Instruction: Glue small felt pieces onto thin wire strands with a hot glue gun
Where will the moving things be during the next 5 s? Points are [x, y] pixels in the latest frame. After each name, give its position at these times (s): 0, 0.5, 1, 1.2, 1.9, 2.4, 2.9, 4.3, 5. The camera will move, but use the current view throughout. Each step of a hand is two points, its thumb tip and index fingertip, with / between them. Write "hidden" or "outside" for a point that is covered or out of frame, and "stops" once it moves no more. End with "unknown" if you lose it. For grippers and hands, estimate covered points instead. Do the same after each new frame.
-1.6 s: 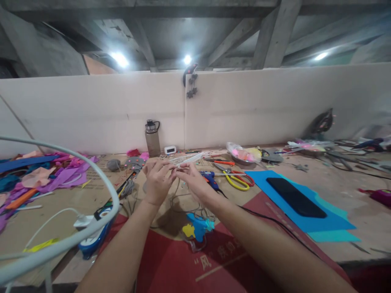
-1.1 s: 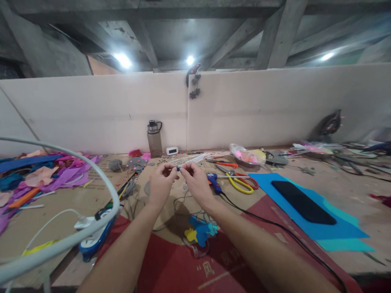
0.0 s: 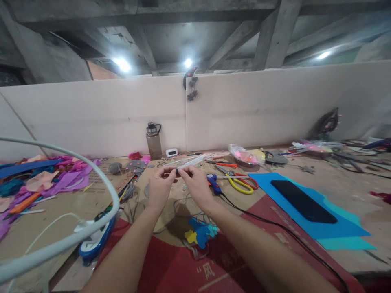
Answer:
small teal felt piece: [177, 171] [175, 171] [175, 172] [175, 172] [176, 173] [179, 173] [180, 175] [176, 174] [141, 166]
left hand: [176, 169]/[176, 168] [174, 169]/[174, 169] [172, 169]/[171, 169] [173, 169]/[171, 170] [175, 171]/[173, 171] [178, 171]/[179, 170] [179, 171]/[180, 172] [176, 170]/[175, 171] [140, 165]/[138, 167]
right hand: [181, 169]/[179, 175] [178, 171]/[178, 177] [178, 170]/[178, 174] [178, 170]/[178, 174] [178, 171]/[180, 176] [182, 171]/[182, 172] [182, 173]/[183, 175] [179, 178]/[180, 174] [180, 189]/[175, 194]

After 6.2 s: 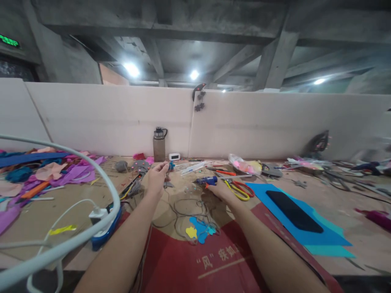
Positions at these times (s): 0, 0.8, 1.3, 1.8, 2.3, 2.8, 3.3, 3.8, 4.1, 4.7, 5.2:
blue hot glue gun: hidden [203, 172] [199, 175] [197, 175] [198, 176] [198, 177] [204, 174] [201, 175] [201, 175] [209, 179] [225, 191]
small teal felt piece: [171, 166] [176, 168] [178, 169] [178, 171] [178, 171] [177, 171] [179, 171] [179, 171] [179, 171] [183, 173] [189, 173]
thin grey wire strand: [170, 205] [176, 205] [176, 206] [176, 207] [175, 207] [175, 206] [176, 206] [176, 206] [176, 206] [177, 206] [180, 205]
left hand: [170, 163]/[169, 163] [175, 166]/[174, 167] [177, 167]/[176, 168] [177, 167]/[176, 169] [177, 167]/[176, 169] [177, 168]/[176, 169] [177, 168]/[176, 169] [178, 168]/[176, 171] [178, 168]/[177, 170] [182, 170]/[180, 171] [185, 172]/[185, 171]

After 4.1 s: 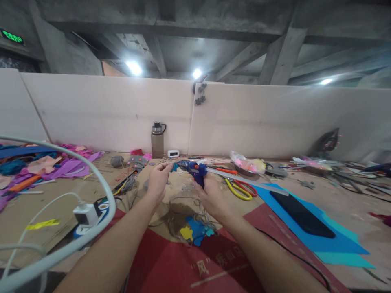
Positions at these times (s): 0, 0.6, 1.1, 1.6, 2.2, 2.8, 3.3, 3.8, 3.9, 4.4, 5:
blue hot glue gun: [196, 169] [207, 175] [223, 186] stops
small teal felt piece: [175, 167] [179, 169] [186, 169] [185, 171] [189, 172] [186, 172] [189, 176] [190, 176] [190, 177] [192, 179] [191, 180]
left hand: [174, 163]/[173, 165] [178, 166]/[176, 167] [181, 168]/[181, 167] [186, 168]/[183, 169] [190, 170]/[189, 171] [187, 169]/[184, 170] [191, 172]/[187, 174] [192, 174]/[189, 175] [192, 175]/[190, 176] [194, 176]/[193, 178] [193, 178]/[192, 180]
right hand: [195, 180]/[193, 175] [204, 181]/[207, 182] [185, 179]/[188, 168] [191, 174]/[189, 174] [193, 172]/[191, 176] [191, 176]/[188, 173] [194, 172]/[192, 173] [194, 173]/[192, 173] [194, 173]/[192, 173] [194, 175]/[192, 176] [193, 177]/[192, 178]

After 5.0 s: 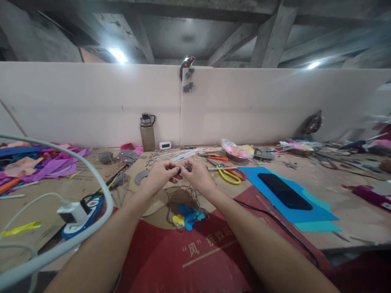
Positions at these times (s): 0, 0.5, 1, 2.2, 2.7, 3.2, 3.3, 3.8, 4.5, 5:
blue hot glue gun: [205, 173] [205, 173] [205, 173] hidden [195, 149] [186, 157] [185, 157] [184, 157] [185, 158] [189, 155]
small teal felt piece: [180, 170] [177, 170] [157, 156] [156, 154] [158, 155] [163, 157] [163, 157] [164, 158] [164, 158] [161, 157]
thin grey wire strand: [167, 194] [165, 193] [159, 194] [158, 197] [157, 199] [160, 196] stops
left hand: [182, 168]/[181, 170] [179, 167]/[178, 167] [158, 154]/[156, 154] [153, 151]/[153, 152] [154, 153]/[154, 152] [160, 155]/[160, 155] [160, 155]/[160, 155] [161, 155]/[161, 155] [162, 154]/[161, 154] [158, 154]/[158, 155]

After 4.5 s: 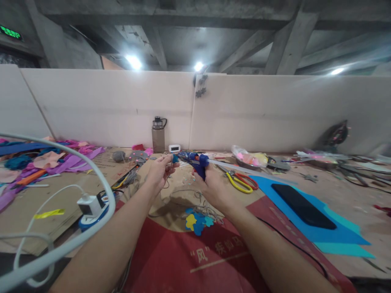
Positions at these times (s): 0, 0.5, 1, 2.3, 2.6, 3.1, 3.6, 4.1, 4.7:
blue hot glue gun: [197, 160] [202, 158] [209, 171] [222, 177] stops
small teal felt piece: [175, 160] [172, 158] [173, 161] [189, 167] [191, 167] [192, 169] stops
left hand: [173, 156]/[173, 156] [170, 155]/[170, 156] [178, 160]/[179, 159] [189, 164]/[189, 162] [191, 165]/[190, 165] [192, 167]/[192, 167] [191, 166]/[191, 167] [194, 169]/[195, 167] [194, 167]/[193, 169]
right hand: [197, 172]/[195, 166] [199, 169]/[199, 165] [207, 175]/[213, 176] [194, 165]/[191, 170] [196, 165]/[192, 171] [196, 165]/[194, 172] [195, 167]/[194, 167] stops

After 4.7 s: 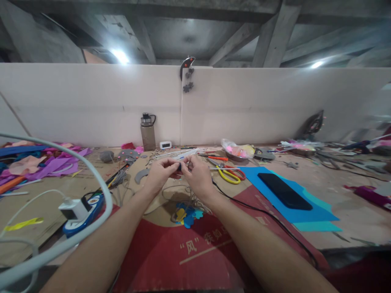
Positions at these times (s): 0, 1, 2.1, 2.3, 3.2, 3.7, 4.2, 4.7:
blue hot glue gun: [208, 171] [208, 171] [208, 171] [199, 170] [182, 153] [179, 156] stops
small teal felt piece: [180, 167] [173, 161] [154, 152] [155, 152] [161, 157] stops
left hand: [181, 164]/[181, 165] [172, 158]/[170, 159] [151, 149]/[148, 153] [151, 150]/[150, 153] [157, 155]/[154, 158] [161, 154]/[158, 158] stops
right hand: [183, 163]/[183, 164] [180, 165]/[179, 169] [198, 160]/[200, 165] [204, 170]/[207, 172] [186, 166]/[184, 156] stops

